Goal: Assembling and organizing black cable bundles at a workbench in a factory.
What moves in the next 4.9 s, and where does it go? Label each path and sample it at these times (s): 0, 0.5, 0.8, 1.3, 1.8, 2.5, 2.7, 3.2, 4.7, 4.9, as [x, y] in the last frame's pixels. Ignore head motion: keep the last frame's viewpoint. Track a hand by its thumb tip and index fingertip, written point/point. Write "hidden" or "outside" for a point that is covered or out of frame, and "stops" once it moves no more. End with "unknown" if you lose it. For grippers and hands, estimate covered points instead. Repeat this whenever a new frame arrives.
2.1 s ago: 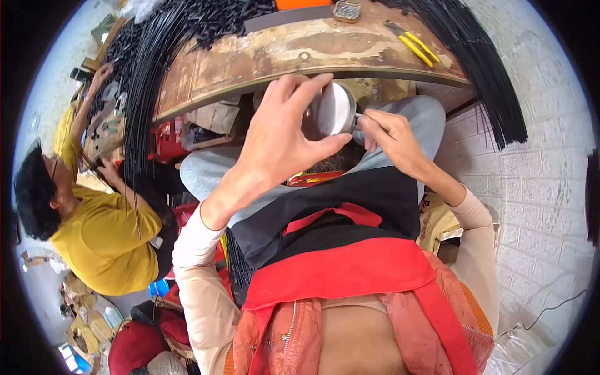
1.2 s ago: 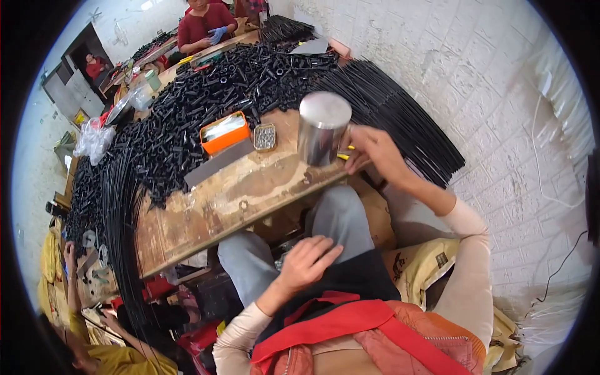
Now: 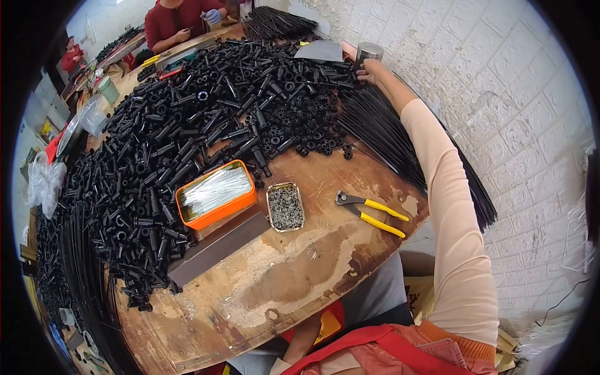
stainless steel mug: [368, 56] [373, 56] [376, 56] [383, 56] stops
bundle of thin black rods: hidden hidden hidden hidden [434, 169] [463, 54] [445, 76] outside outside outside
left hand: [317, 312]/[320, 296] [307, 305]/[305, 294] [294, 312]/[291, 303] [300, 325]/[298, 316] [309, 324]/[303, 315] [325, 322]/[321, 310] [345, 339]/[345, 318] outside outside outside
right hand: [360, 63]/[359, 62] [348, 56]/[353, 60] [398, 83]/[399, 87] [467, 184]/[466, 184] [422, 171]/[427, 158] [443, 46]/[446, 66] [441, 33]/[430, 54] outside unknown

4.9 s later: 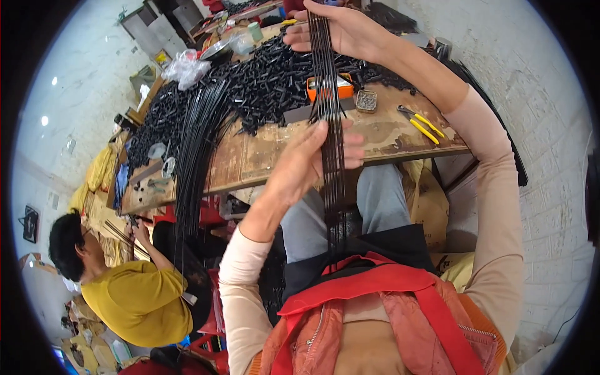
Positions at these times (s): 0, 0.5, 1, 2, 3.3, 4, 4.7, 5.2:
bundle of thin black rods: [329, 117] [340, 132] [343, 138] [324, 146] [321, 126] [321, 134] stops
thin silver wire: hidden hidden hidden hidden [330, 85] [326, 109] [329, 114] [332, 111]
left hand: [323, 116]/[348, 120] [331, 115]/[356, 122] [331, 116]/[358, 119] [310, 155]/[312, 147] [326, 124]/[325, 110] [322, 118]/[323, 110] [328, 123]/[329, 113] [324, 122]/[326, 111]
right hand: outside/[296, 17] [319, 45]/[300, 60] [331, 59]/[309, 76] [324, 164]/[319, 159] [345, 88]/[335, 81] [359, 118]/[332, 105] [353, 122]/[335, 107] [362, 113]/[347, 103]

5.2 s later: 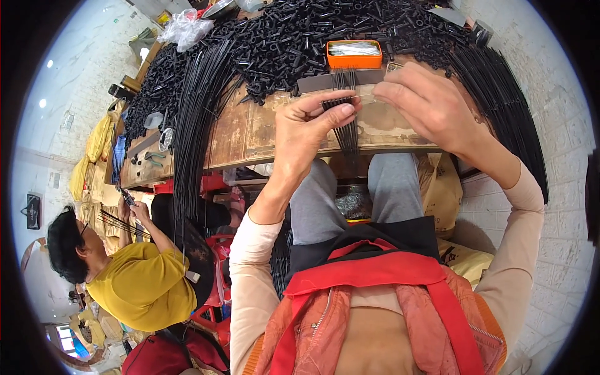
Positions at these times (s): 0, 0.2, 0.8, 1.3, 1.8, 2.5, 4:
thin silver wire: [361, 96] [344, 98] [344, 148] [343, 179] [334, 185] hidden [339, 176]
left hand: [349, 107]/[351, 92] [351, 122]/[351, 104] [358, 164]/[368, 124] [344, 152]/[367, 123] [340, 146]/[366, 124] unknown
right hand: [397, 102]/[381, 89] [386, 92]/[369, 80] [359, 50]/[359, 47] [357, 57]/[352, 53] [368, 76]/[358, 70] [369, 76]/[357, 69] [357, 49]/[357, 47]

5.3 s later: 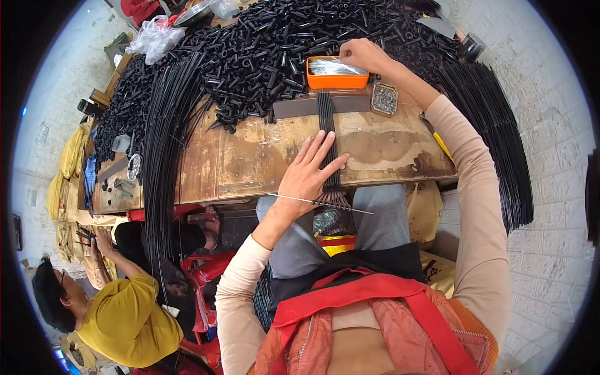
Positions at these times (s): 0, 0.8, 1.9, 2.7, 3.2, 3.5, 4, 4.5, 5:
bundle of thin black rods: [329, 157] [328, 191] [330, 190] [330, 191] [331, 191] [329, 188] [365, 122] [370, 156] [373, 218]
thin silver wire: [321, 203] [308, 289] [316, 287] [318, 288] [319, 289] [314, 277] hidden hidden hidden
thin silver wire: [336, 62] [332, 94] [325, 94] [324, 97] [330, 96] [326, 97] hidden hidden hidden
left hand: [327, 182]/[348, 155] [314, 187]/[345, 163] [315, 188]/[344, 162] [317, 186]/[347, 160] [318, 186]/[348, 160] [296, 178]/[314, 147] [333, 111]/[350, 122] [358, 161]/[355, 165] [376, 212]/[378, 197]
right hand: [344, 61]/[342, 60] [350, 96]/[338, 91] [336, 93]/[332, 90] [340, 93]/[337, 90] [345, 92]/[344, 88] [357, 134]/[334, 106] [366, 114]/[351, 118] [412, 141]/[414, 106] [404, 139]/[380, 175]

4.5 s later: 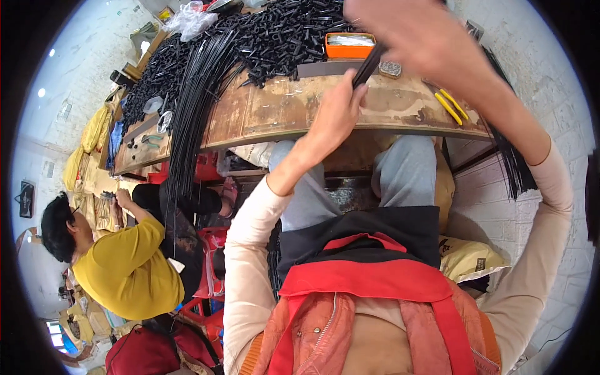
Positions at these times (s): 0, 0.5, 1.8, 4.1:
bundle of thin black rods: [367, 67] [380, 139] [358, 138] [347, 144]
black plastic tube fitting: hidden hidden [277, 45] [316, 73]
left hand: [364, 89]/[362, 94] [384, 147]/[386, 136] [283, 44]/[275, 44] [330, 81]/[332, 74]
right hand: [388, 43]/[382, 20] [389, 53]/[379, 89] [346, 137]/[348, 139] [356, 129]/[337, 137]

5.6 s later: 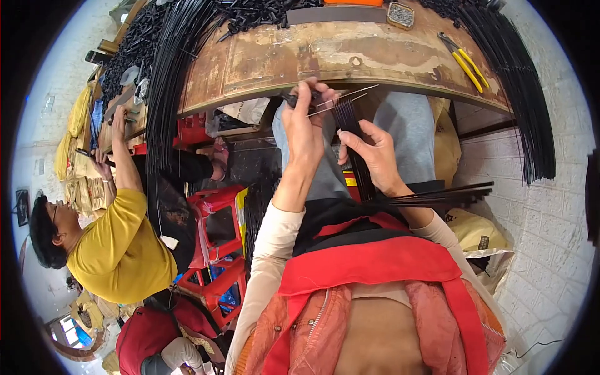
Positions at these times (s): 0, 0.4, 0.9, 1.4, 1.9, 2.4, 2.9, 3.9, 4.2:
bundle of thin black rods: [361, 169] [360, 171] [360, 175] [360, 175] [360, 176] [359, 179] [358, 178] [360, 181] [361, 184]
black plastic tube fitting: [292, 99] [281, 112] [283, 112] [283, 114] [286, 113] [285, 114] [287, 124] [302, 128] [299, 132]
left hand: [310, 82]/[324, 83] [297, 96]/[305, 91] [306, 98]/[313, 97] [310, 99]/[308, 86] [315, 100]/[316, 96] [313, 103]/[316, 99] [320, 115]/[319, 100] [322, 117]/[338, 112] [320, 121]/[337, 115]

